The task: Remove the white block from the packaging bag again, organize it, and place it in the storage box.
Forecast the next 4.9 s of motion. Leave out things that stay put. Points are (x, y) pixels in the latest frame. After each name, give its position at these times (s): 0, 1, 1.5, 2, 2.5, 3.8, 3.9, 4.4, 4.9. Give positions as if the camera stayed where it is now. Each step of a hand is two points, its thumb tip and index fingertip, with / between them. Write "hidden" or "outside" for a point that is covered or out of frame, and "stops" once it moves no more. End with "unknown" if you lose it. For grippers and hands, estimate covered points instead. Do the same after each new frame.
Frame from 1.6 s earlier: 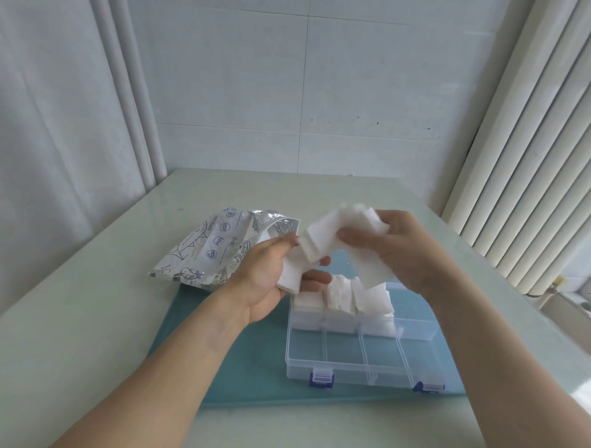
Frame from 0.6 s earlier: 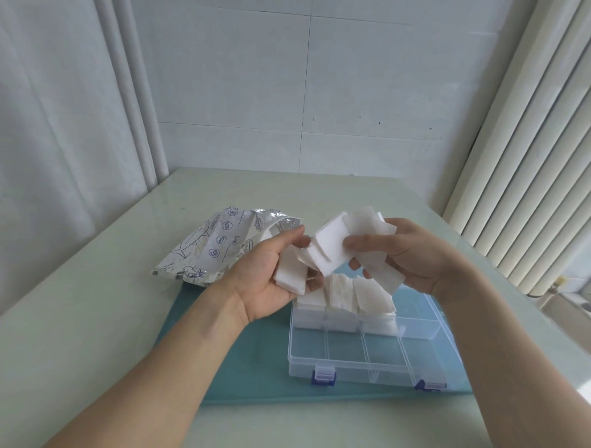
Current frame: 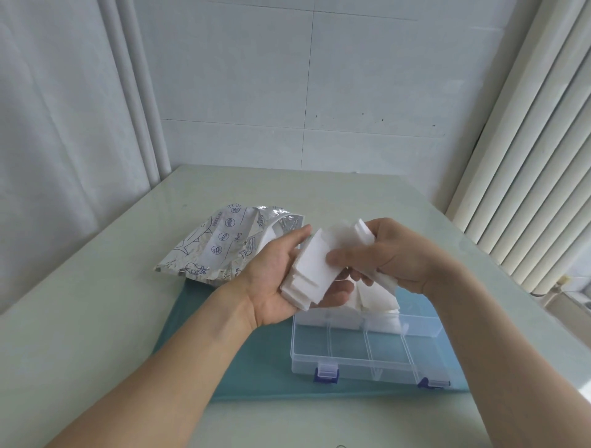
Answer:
stack of white cotton pads: (321, 261) (318, 255) (314, 250) (322, 263) (319, 258) (314, 264) (315, 266) (300, 272) (308, 259)
left hand: (319, 227)/(354, 257) (310, 204)/(333, 230) (321, 248)/(317, 240) (330, 243)/(331, 255) (319, 247)/(321, 238) (327, 252)/(339, 246) (322, 232)/(342, 252) (323, 228)/(335, 245) (338, 247)/(344, 241)
right hand: (328, 262)/(339, 267) (325, 224)/(321, 231) (342, 221)/(342, 228) (347, 255)/(341, 248) (342, 251)/(351, 265) (326, 234)/(346, 245) (328, 231)/(340, 246) (308, 255)/(305, 210) (301, 299)/(310, 211)

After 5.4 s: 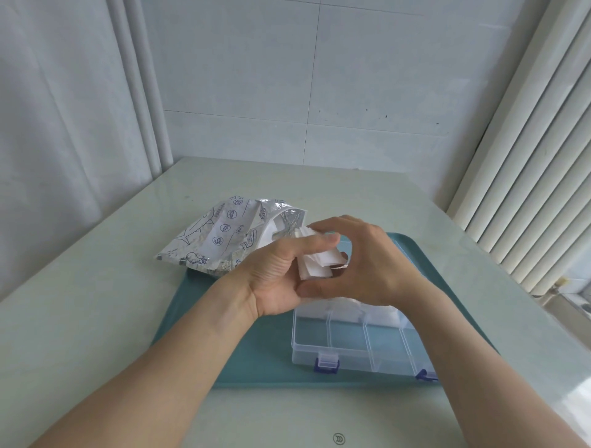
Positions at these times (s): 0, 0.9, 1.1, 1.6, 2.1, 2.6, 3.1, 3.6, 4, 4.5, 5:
stack of white cotton pads: (316, 255) (312, 248) (317, 250) (319, 251) (321, 252) (319, 256) (313, 262) (312, 264) (306, 265) (310, 274) (420, 261)
left hand: (346, 242)/(352, 239) (323, 222)/(348, 232) (329, 227)/(354, 236) (333, 252)/(357, 246) (331, 233)/(349, 243) (346, 245)/(353, 252) (336, 224)/(340, 240) (328, 214)/(348, 234) (326, 213)/(345, 236) (346, 232)/(363, 241) (313, 233)/(314, 229)
right hand: (299, 292)/(305, 226) (315, 276)/(319, 229) (326, 270)/(331, 228) (333, 277)/(334, 241) (319, 284)/(321, 243) (313, 293)/(309, 221) (300, 300)/(299, 235) (301, 307)/(297, 229) (291, 306)/(292, 240) (316, 266)/(310, 256) (419, 259)/(419, 262)

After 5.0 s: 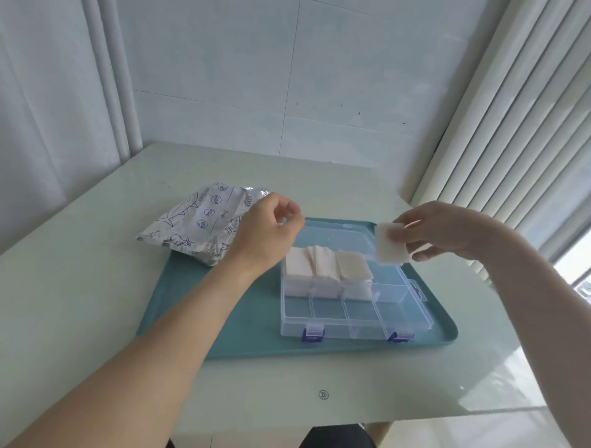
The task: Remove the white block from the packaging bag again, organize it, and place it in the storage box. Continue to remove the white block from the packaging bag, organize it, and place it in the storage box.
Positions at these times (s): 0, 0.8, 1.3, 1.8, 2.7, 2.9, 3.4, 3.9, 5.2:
stack of white cotton pads: (392, 244) (383, 276) (386, 285) stops
stack of white cotton pads: hidden hidden hidden hidden hidden hidden (256, 213) (259, 220) (336, 213)
printed silver foil packaging bag: (209, 222) (209, 222) (209, 222) (209, 222) (219, 224) (221, 224) (206, 221) (204, 224) (218, 214)
left hand: (299, 217)/(300, 213) (313, 246)/(310, 248) (316, 247)/(310, 248) (303, 224)/(307, 228) (214, 201)/(204, 224) (218, 200)/(206, 220) (225, 189)/(226, 202) (237, 198)/(235, 213) (268, 248)/(299, 217)
right hand: (391, 242)/(391, 245) (382, 265)/(387, 257) (370, 273)/(380, 267) (382, 251)/(377, 256) (226, 225)/(246, 207) (237, 211)/(247, 211) (260, 211)/(271, 203) (264, 219)/(268, 215) (346, 210)/(345, 213)

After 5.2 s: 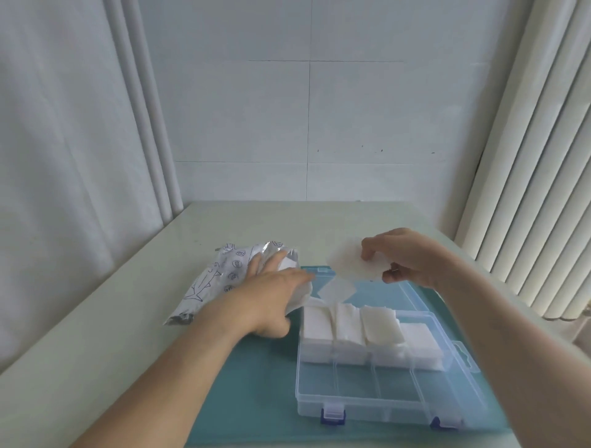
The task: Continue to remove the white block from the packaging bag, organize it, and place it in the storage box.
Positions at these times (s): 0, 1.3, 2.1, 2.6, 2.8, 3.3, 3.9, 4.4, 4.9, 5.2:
stack of white cotton pads: (356, 263) (341, 243) (332, 241) (331, 243) (327, 240) (340, 237) (336, 232) (331, 236) (332, 236) (334, 241)
left hand: (284, 307)/(316, 270) (317, 243)/(321, 240) (317, 236)/(327, 235) (306, 230)/(314, 226) (303, 229)/(309, 224) (333, 236)/(343, 238) (323, 224)/(334, 228) (324, 231)/(332, 229) (319, 234)/(323, 231) (320, 232)/(319, 231)
right hand: (365, 259)/(364, 262) (352, 237)/(350, 240) (344, 235)/(350, 226) (344, 244)/(335, 244) (343, 241)/(339, 237) (346, 225)/(347, 223) (344, 218)/(353, 225) (347, 218)/(351, 224) (355, 220)/(363, 223) (350, 233)/(360, 233)

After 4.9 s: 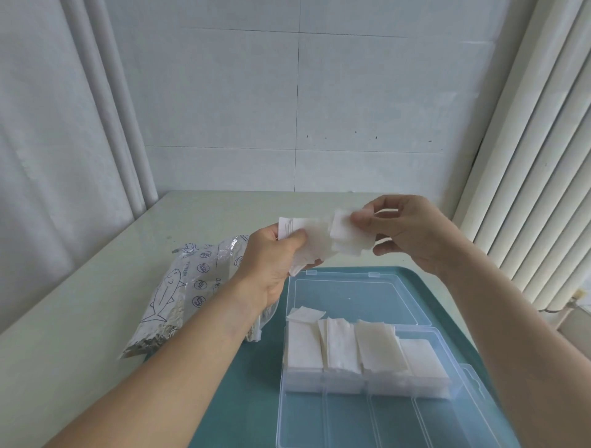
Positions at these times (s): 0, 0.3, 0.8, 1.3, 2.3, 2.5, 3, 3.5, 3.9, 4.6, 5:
stack of white cotton pads: (323, 238) (325, 244) (323, 242) (339, 242) (320, 241) (322, 245) (321, 249) (327, 248) (323, 249) (328, 253) (324, 242)
left hand: (308, 235)/(312, 233) (309, 233)/(308, 231) (304, 225)/(321, 229) (325, 259)/(336, 251) (302, 244)/(311, 235) (310, 236)/(324, 233) (306, 237)/(311, 238) (326, 234)/(333, 240) (316, 239)/(316, 242) (328, 238)/(335, 249) (313, 227)/(329, 234)
right hand: (350, 221)/(360, 225) (344, 236)/(355, 235) (337, 232)/(350, 235) (364, 222)/(365, 218) (363, 238)/(363, 227) (333, 246)/(344, 239) (346, 260)/(349, 234) (343, 244)/(356, 229) (354, 246)/(354, 228) (329, 249)/(339, 222) (337, 241)/(351, 234)

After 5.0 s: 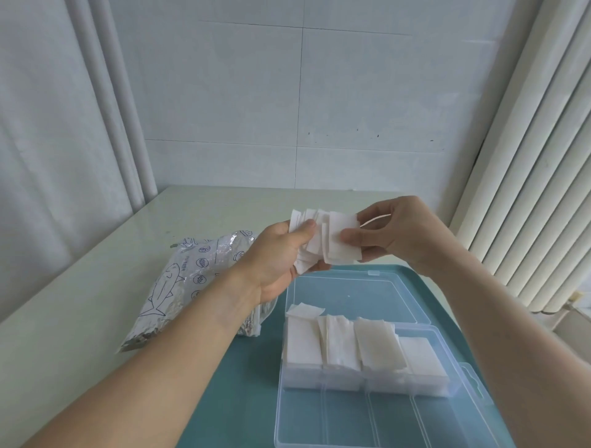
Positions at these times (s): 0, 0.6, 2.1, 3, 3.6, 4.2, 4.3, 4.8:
stack of white cotton pads: (325, 238) (316, 250) (308, 261) (314, 272) (344, 237) (334, 246) (326, 253) (288, 219)
left hand: (314, 224)/(329, 231) (329, 225)/(352, 241) (340, 238)/(343, 241) (343, 234)/(358, 273) (322, 232)/(337, 250) (329, 254)/(310, 257) (329, 258)/(319, 256) (284, 223)/(285, 217)
right hand: (338, 238)/(352, 231) (327, 233)/(337, 246) (309, 287)/(301, 213) (326, 259)/(327, 256) (350, 238)/(344, 238) (340, 242)/(335, 236) (335, 247)/(330, 242) (289, 325)/(286, 304)

